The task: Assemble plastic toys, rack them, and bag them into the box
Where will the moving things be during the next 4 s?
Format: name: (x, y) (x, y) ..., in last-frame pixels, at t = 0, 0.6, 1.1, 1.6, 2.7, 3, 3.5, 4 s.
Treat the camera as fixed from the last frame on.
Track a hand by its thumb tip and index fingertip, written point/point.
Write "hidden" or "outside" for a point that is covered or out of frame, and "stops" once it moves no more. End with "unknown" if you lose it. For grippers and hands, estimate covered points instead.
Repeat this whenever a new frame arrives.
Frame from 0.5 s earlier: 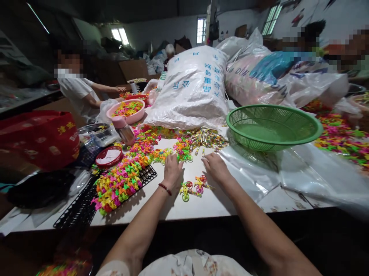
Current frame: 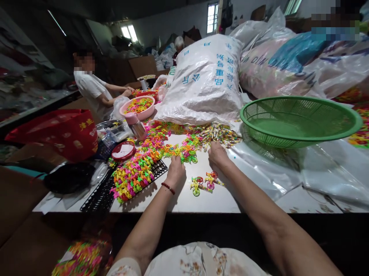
green toy bicycle with pink wheel: (178, 154) (181, 153) (183, 158) (198, 179) (196, 184) (196, 185) (196, 186) (196, 182)
small wrapped candy sticks: (212, 143) (212, 174) (205, 178) (208, 172) (201, 186) (200, 187) (200, 189) (200, 183)
left hand: (182, 164)/(183, 161) (177, 152)/(176, 152) (183, 159)/(178, 160) (195, 183)/(192, 182) (193, 175)/(192, 181) (193, 176)/(193, 182) (193, 177)/(192, 184) (191, 171)/(191, 176)
right hand: (211, 150)/(210, 147) (206, 176)/(208, 177) (207, 178)/(204, 180) (207, 174)/(206, 175) (198, 188)/(197, 194) (198, 189)/(197, 193) (199, 191)/(195, 187) (201, 187)/(197, 185)

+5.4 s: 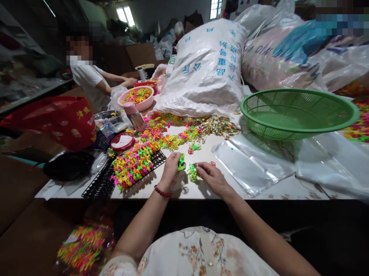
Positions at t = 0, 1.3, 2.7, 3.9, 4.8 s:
green toy bicycle: (181, 162) (191, 173) (177, 174) (154, 160) (153, 160)
small wrapped candy sticks: (195, 166) (197, 172) (183, 174) hidden hidden
left hand: (183, 152)/(181, 158) (188, 163)/(188, 168) (179, 176)/(179, 178) (147, 164)/(151, 154) (154, 165)/(154, 151)
right hand: (196, 168)/(194, 168) (197, 172)/(194, 175) (184, 177)/(182, 176) (154, 163)/(153, 166) (154, 165)/(153, 165)

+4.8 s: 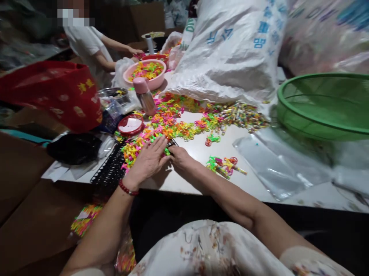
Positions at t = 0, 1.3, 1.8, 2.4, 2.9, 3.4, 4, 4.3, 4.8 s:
orange toy bicycle with pink and red wheels: (229, 165) (229, 165) (229, 165) (229, 165) (229, 165) (229, 165) (229, 165) (229, 165) (224, 156)
yellow toy bicycle with green and red wheels: (220, 166) (220, 166) (220, 166) (220, 166) (214, 164) (195, 158) (176, 152) hidden hidden
green toy bicycle with pink wheel: (213, 163) (175, 150) (174, 149) hidden hidden hidden hidden hidden hidden
left hand: (170, 158)/(170, 141) (173, 163)/(172, 142) (173, 164)/(172, 142) (175, 161)/(176, 142) (175, 162)/(177, 142) (175, 161)/(176, 138) (177, 162)/(179, 141) stops
right hand: (169, 156)/(167, 156) (171, 154)/(171, 153) (174, 155)/(171, 155) (181, 163)/(177, 157) (220, 164)/(218, 164) unknown

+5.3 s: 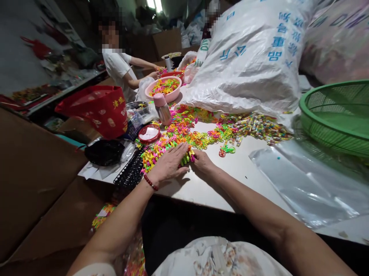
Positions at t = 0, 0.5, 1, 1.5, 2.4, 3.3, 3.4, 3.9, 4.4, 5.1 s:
green toy bicycle with red wheel: (227, 150) (227, 150) (227, 150) (227, 150) (229, 163) (220, 194) (218, 198) (216, 211) (215, 215) (213, 208)
small wrapped candy stick: hidden hidden hidden (234, 141) hidden (221, 189) (218, 192) (219, 206) (217, 212) (218, 204)
left hand: (189, 169)/(190, 147) (189, 169)/(192, 148) (190, 168)/(193, 150) (191, 173)/(195, 153) (226, 165)/(226, 162) (220, 187)/(216, 182) (217, 190)/(213, 187) (210, 196)/(213, 198) (209, 197)/(210, 201) (204, 196)/(213, 201)
right hand: (190, 158)/(190, 160) (190, 158)/(189, 159) (214, 150)/(208, 146) (230, 154)/(225, 155) unknown

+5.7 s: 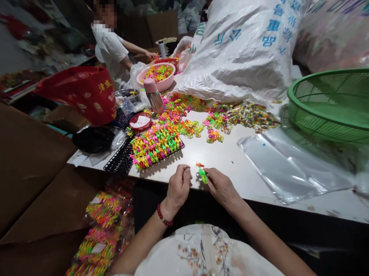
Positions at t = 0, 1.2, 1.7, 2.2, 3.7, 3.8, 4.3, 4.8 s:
green toy bicycle with red wheel: (202, 174) (184, 141) (182, 139) hidden hidden hidden hidden hidden
black rack filled with colorful toys: (156, 146) (156, 146) (156, 146) (161, 143) (194, 158) stops
clear plastic bag: hidden hidden hidden hidden (295, 166) (295, 166) (291, 167) (304, 161)
left hand: (187, 169)/(190, 169) (184, 144)/(187, 131) (182, 142)/(183, 126) (132, 137)/(135, 135) (155, 150)/(159, 145) (152, 154)/(155, 150) (239, 211)/(245, 212) (305, 213)/(295, 221)
right hand: (205, 175)/(200, 173) (182, 143)/(179, 143) (184, 143)/(181, 145) unknown

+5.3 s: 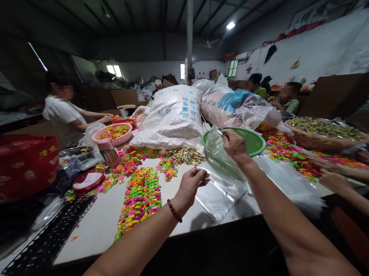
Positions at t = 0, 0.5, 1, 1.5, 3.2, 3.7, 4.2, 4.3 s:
black rack filled with colorful toys: (141, 201) (141, 201) (141, 201) (141, 201) (138, 204) (139, 211) (139, 222) (140, 223)
clear plastic bag: (222, 156) (196, 187) (192, 195) (168, 176) (136, 173) (140, 173) (141, 177) (142, 178)
left hand: (207, 169)/(206, 174) (189, 190)/(184, 197) (177, 200)/(173, 188) (144, 170)/(149, 169) (120, 186)/(130, 187) (132, 192)/(130, 195) (130, 202)/(128, 206) (128, 206)/(126, 212)
right hand: (222, 138)/(219, 135) (188, 194)/(191, 188) (203, 185)/(206, 185) (188, 185)/(190, 191) (152, 185)/(155, 185) (150, 188)/(152, 187) (157, 195)/(162, 202) (159, 193)/(161, 196)

